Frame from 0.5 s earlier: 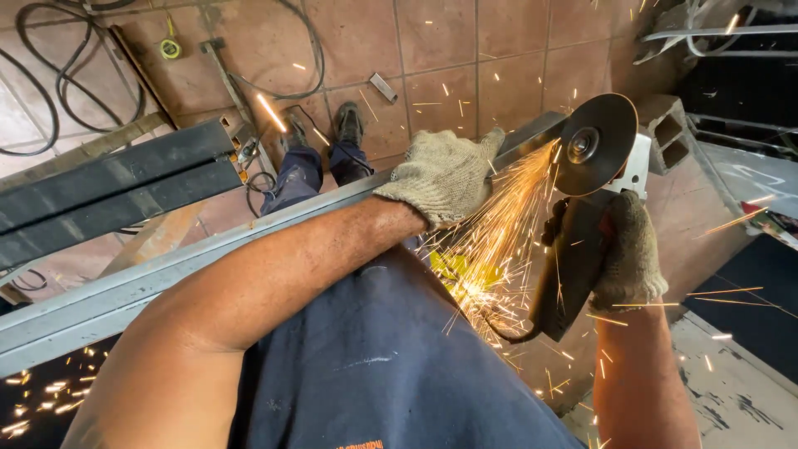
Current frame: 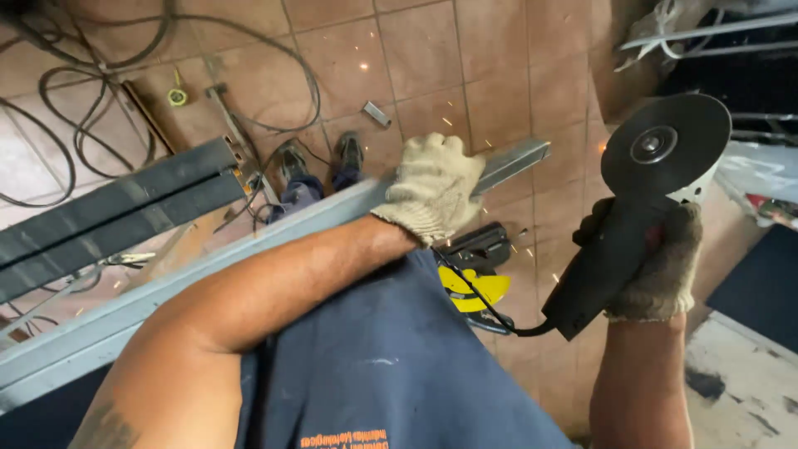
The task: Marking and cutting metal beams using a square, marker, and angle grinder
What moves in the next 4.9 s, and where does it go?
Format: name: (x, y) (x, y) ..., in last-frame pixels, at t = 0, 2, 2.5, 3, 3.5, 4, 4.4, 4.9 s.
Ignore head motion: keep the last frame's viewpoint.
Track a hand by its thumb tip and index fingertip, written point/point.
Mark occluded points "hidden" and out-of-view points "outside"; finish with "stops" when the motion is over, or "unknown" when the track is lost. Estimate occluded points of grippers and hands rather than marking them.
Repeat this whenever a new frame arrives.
angle grinder: (633, 215) (667, 144) (667, 145) (666, 146) (667, 146) (663, 141) (664, 116) (662, 147)
right hand: (682, 205)/(617, 190) (669, 131)/(634, 129) (679, 136)/(623, 126) (677, 135)/(625, 130) (678, 133)/(632, 129) (664, 132)/(619, 124) (660, 99)/(634, 102) (667, 141)/(621, 123)

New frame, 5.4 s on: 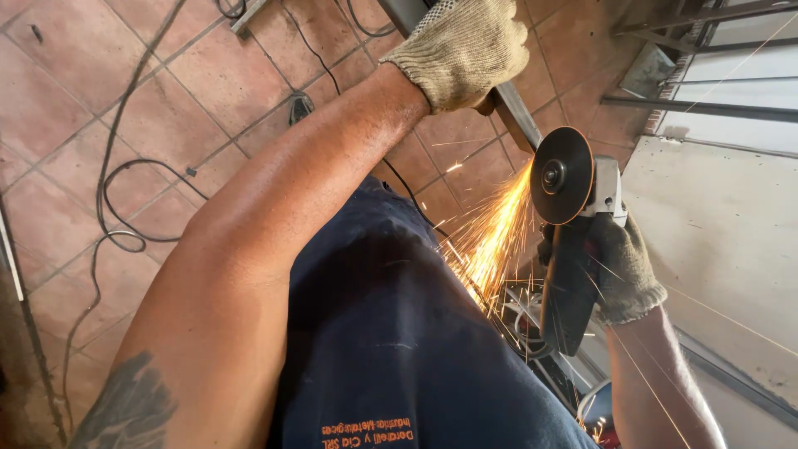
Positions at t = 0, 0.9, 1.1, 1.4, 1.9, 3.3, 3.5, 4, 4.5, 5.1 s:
angle grinder: (575, 233) (575, 232) (575, 230) (574, 231) (577, 225) (594, 248) (598, 227) (344, 5) hidden hidden
left hand: (487, 82)/(493, 60) (488, 80)/(486, 68) (489, 79)/(486, 69) (492, 76)/(485, 69) (488, 96)/(490, 68) (477, 105)/(491, 73) (517, 162)/(533, 89) (289, 190)/(310, 69) unknown
right hand: (585, 214)/(561, 208) (584, 212)/(565, 205) (577, 216)/(559, 205) (584, 214)/(565, 211) (585, 203)/(565, 205) (613, 259)/(585, 220) (609, 236)/(597, 198) (279, 32)/outside outside unknown

